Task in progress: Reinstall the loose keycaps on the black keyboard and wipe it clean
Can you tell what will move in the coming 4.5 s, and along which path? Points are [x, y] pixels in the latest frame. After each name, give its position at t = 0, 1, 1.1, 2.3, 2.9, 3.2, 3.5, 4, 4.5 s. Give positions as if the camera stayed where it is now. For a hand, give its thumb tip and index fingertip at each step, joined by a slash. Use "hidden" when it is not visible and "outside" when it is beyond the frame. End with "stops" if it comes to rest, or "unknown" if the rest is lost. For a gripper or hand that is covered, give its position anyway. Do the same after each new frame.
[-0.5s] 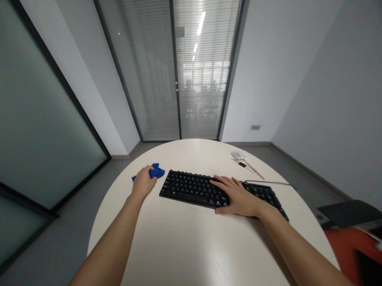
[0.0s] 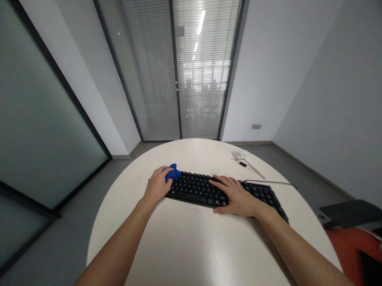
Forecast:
blue cloth: [169, 174] [168, 170] [171, 175] [180, 184] [202, 190] [194, 189] [185, 190] [175, 188] [182, 194]
left hand: [169, 179]/[174, 170] [168, 177]/[171, 166] [172, 179]/[174, 167] [179, 190]/[184, 183] [186, 177]/[190, 172] [169, 177]/[172, 169] [166, 176]/[173, 171] [167, 176]/[173, 171] [169, 177]/[174, 172]

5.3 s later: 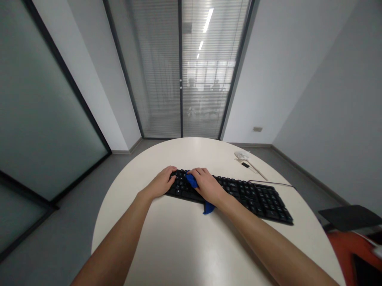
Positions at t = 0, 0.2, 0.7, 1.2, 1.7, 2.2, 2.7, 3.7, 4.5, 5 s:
blue cloth: [196, 186] [189, 178] [190, 178] [193, 181] [203, 185] [197, 186] [205, 193] [192, 197] [183, 192] [202, 200]
right hand: [195, 182]/[186, 175] [183, 176]/[178, 168] [181, 176]/[179, 170] [190, 179]/[185, 173] [202, 186]/[195, 178] [197, 188]/[187, 181] [207, 196]/[194, 194] [194, 201]/[183, 200] [177, 200]/[167, 191] [205, 203]/[190, 197]

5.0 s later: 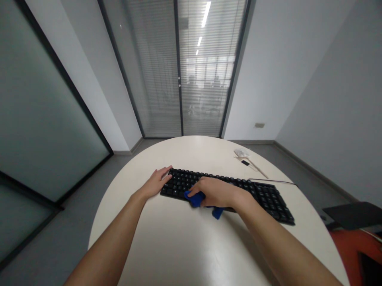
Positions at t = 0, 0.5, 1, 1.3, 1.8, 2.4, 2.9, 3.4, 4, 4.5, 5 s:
blue cloth: [199, 199] [219, 203] [223, 210] [199, 193] [201, 199] [200, 187] [201, 188] [199, 189] [196, 188] [197, 194] [195, 192]
left hand: [172, 175]/[173, 167] [172, 175]/[173, 167] [175, 178]/[174, 166] [180, 184]/[184, 171] [180, 185]/[184, 173] [180, 185]/[185, 172] [180, 185]/[185, 173] [180, 185]/[185, 173] [178, 181]/[184, 173] stops
right hand: [202, 203]/[186, 197] [219, 201]/[202, 194] [217, 204]/[203, 201] [194, 189]/[186, 183] [200, 199]/[192, 198] [191, 182]/[190, 171] [192, 182]/[191, 176] [195, 192]/[189, 189] [188, 192]/[182, 182] [189, 202]/[183, 200] [186, 197]/[180, 190]

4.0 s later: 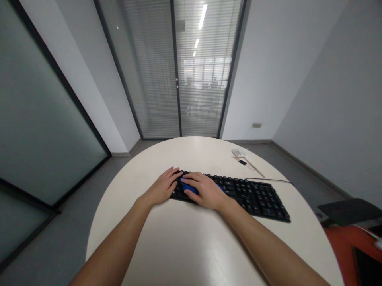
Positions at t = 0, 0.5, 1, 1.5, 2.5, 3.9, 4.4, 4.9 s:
blue cloth: [195, 188] [196, 194] [194, 192] [194, 195] [208, 185] stops
left hand: [177, 182]/[183, 173] [176, 181]/[182, 174] [175, 181]/[182, 174] [176, 181]/[182, 173] [176, 181]/[183, 173] [189, 189]/[189, 174] [192, 203]/[191, 175] [193, 202]/[191, 174]
right hand: [186, 192]/[180, 183] [188, 202]/[181, 201] [185, 198]/[179, 190] [189, 201]/[179, 198] [198, 180]/[196, 172] [198, 181]/[195, 175] stops

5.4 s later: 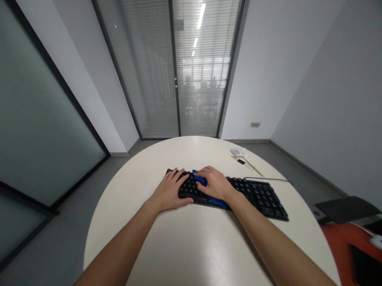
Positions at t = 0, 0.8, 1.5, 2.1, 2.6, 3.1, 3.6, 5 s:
blue cloth: [207, 187] [210, 192] [210, 192] [216, 195] [217, 191] [215, 191] [222, 192] [212, 192]
right hand: [198, 183]/[194, 176] [199, 182]/[195, 177] [198, 180]/[195, 175] [206, 181]/[202, 179] [206, 179]/[201, 174] [208, 181]/[202, 178] [214, 180]/[210, 176] [205, 184]/[199, 179]

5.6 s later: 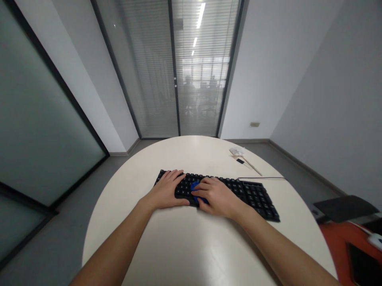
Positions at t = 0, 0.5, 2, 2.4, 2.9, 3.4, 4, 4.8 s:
blue cloth: [202, 191] [208, 187] [204, 192] [202, 186] [204, 190] [210, 190] [213, 191] [215, 189]
right hand: [198, 200]/[191, 196] [202, 189]/[198, 175] [195, 193]/[188, 187] [195, 196]/[190, 185] [196, 205]/[192, 189] [194, 195]/[188, 186] [192, 198]/[188, 195] [197, 190]/[193, 187]

